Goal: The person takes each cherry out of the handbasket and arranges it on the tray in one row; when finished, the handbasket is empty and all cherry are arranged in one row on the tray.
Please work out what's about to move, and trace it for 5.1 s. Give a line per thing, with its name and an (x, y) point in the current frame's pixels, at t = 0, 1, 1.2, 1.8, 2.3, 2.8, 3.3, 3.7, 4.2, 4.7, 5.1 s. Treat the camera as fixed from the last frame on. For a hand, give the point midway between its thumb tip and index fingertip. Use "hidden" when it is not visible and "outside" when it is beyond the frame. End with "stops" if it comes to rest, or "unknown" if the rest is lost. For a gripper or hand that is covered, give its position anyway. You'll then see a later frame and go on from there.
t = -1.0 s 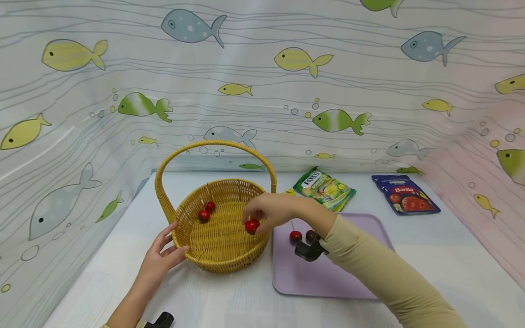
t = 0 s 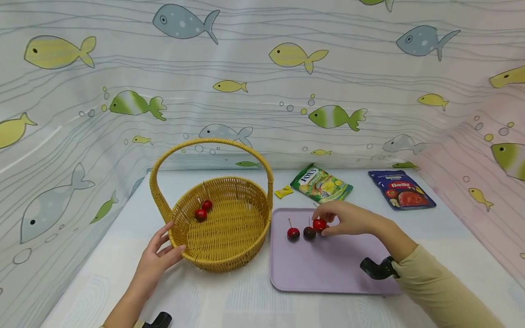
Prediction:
red cherry: (319, 224) (339, 231) stops
right hand: (312, 229) (335, 233) (333, 233) (337, 226) (322, 219) (293, 221) (266, 221) (248, 219) (226, 220) (205, 213) (201, 214)

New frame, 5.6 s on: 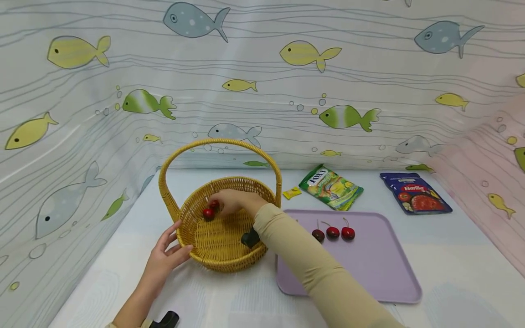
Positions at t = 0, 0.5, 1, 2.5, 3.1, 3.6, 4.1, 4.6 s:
red cherry: (208, 213) (215, 223) (214, 219) (305, 239) (353, 239) (367, 234) stops
right hand: (208, 213) (211, 225) (210, 224) (299, 244) (346, 242) (361, 238) stops

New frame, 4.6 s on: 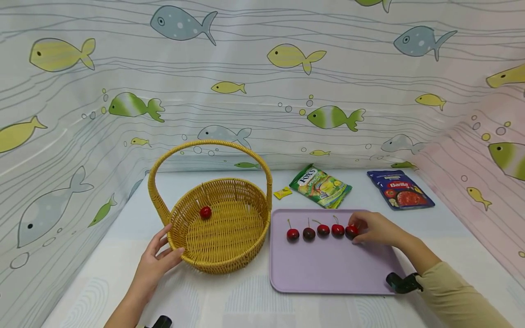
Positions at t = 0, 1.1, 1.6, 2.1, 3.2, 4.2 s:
right hand: (347, 236) (340, 223) (316, 221) (290, 223) (230, 221) (205, 212)

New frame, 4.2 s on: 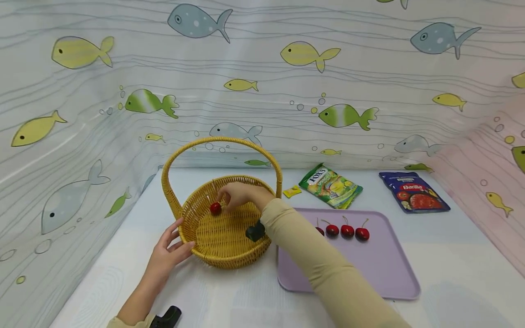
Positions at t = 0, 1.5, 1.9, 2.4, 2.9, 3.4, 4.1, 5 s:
red cherry: (216, 209) (213, 224) (212, 218) (227, 221) (259, 228) (297, 232) (352, 231) hidden
right hand: (215, 208) (207, 229) (206, 224) (220, 228) (251, 235) (289, 239) (344, 237) unknown

